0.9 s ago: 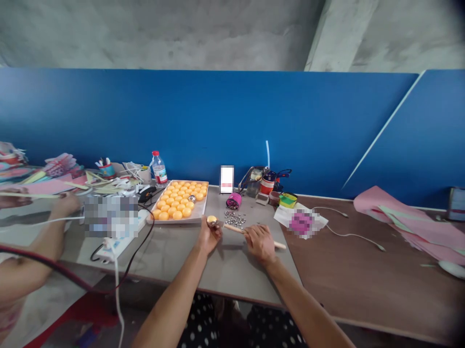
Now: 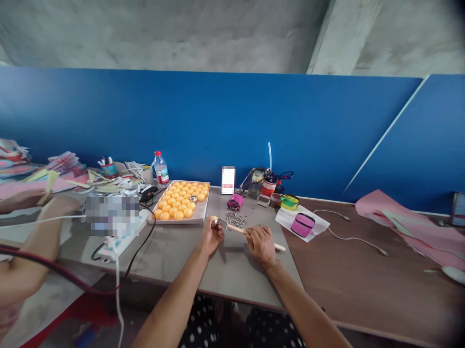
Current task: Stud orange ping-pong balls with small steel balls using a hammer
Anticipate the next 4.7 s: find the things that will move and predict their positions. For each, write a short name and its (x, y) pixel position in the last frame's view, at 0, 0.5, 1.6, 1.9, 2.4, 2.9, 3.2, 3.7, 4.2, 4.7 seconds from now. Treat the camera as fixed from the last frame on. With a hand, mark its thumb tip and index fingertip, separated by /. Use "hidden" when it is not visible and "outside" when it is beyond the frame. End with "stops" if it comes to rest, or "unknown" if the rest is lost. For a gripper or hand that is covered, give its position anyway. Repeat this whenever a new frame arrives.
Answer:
wooden-handled hammer: (248, 234) (248, 235) (248, 236) (248, 236) (248, 235) (259, 227) (275, 227) (280, 236) stops
right hand: (247, 234)/(245, 234) (246, 235)/(244, 235) (245, 235)/(243, 235) (245, 235)/(243, 234) (245, 234)/(244, 234) (256, 227)/(255, 226) (270, 224)/(270, 223) (273, 227)/(273, 229) (246, 238)/(247, 232) (254, 236)/(253, 238)

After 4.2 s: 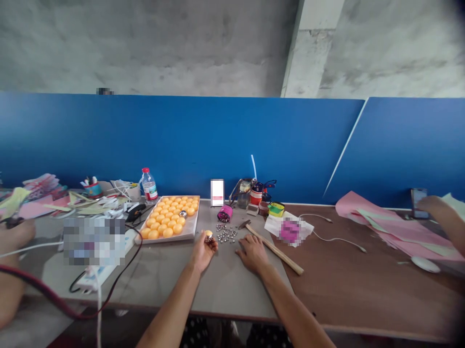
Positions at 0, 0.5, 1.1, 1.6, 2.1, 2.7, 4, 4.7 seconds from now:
studded orange ping-pong ball: (208, 236) (208, 236) (214, 236) (215, 236) (215, 239) (217, 240) (221, 239) (222, 240)
left hand: (205, 231)/(210, 236) (205, 231)/(210, 236) (215, 235)/(214, 230) (217, 239)/(213, 231) (216, 239)/(214, 230) (216, 240)/(215, 232) (223, 241)/(220, 233) (226, 244)/(224, 234)
right hand: (238, 250)/(239, 243) (246, 247)/(245, 249) (251, 245)/(248, 245) (247, 238)/(246, 241) (234, 239)/(231, 237) (230, 242)/(230, 239) (229, 244)/(229, 243) (229, 243)/(230, 244)

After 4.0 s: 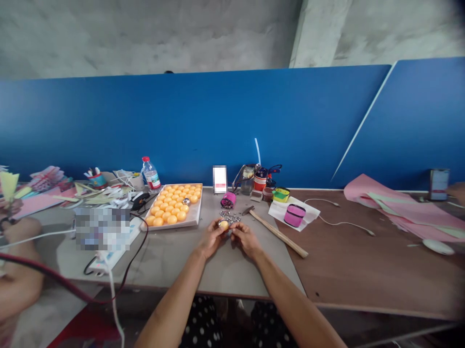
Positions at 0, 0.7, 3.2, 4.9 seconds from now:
right hand: (232, 229)/(232, 228) (232, 229)/(233, 230) (236, 226)/(238, 228) (242, 231)/(242, 231)

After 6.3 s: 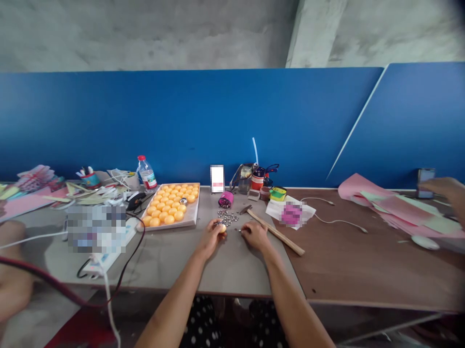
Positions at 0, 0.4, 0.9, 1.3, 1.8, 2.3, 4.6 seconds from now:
right hand: (245, 230)/(242, 231) (242, 229)/(240, 232) (245, 225)/(243, 227) (235, 225)/(235, 225) (234, 224)/(235, 226) (231, 229)/(231, 228) (229, 229)/(232, 232)

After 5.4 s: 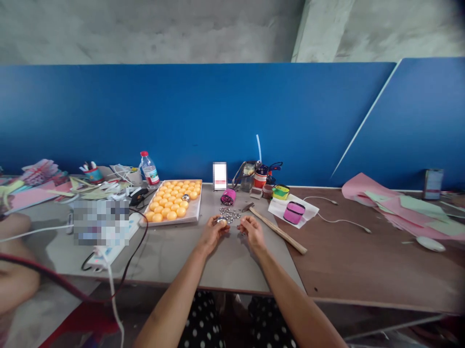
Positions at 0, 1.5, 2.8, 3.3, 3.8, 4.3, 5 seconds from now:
right hand: (242, 219)/(241, 222) (236, 231)/(235, 224) (237, 223)/(236, 222) (231, 226)/(232, 226) (231, 227)/(231, 228) (231, 227)/(233, 228) (236, 223)/(236, 225)

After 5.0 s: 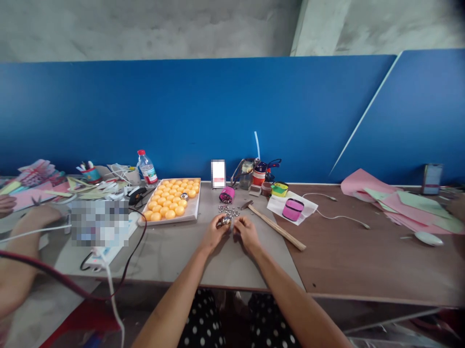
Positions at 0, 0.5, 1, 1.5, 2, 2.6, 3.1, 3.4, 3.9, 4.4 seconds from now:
right hand: (235, 221)/(235, 223) (252, 222)/(248, 221) (248, 230)/(244, 228) (247, 221)/(246, 221) (234, 223)/(233, 221) (231, 225)/(231, 225) (232, 222)/(233, 224) stops

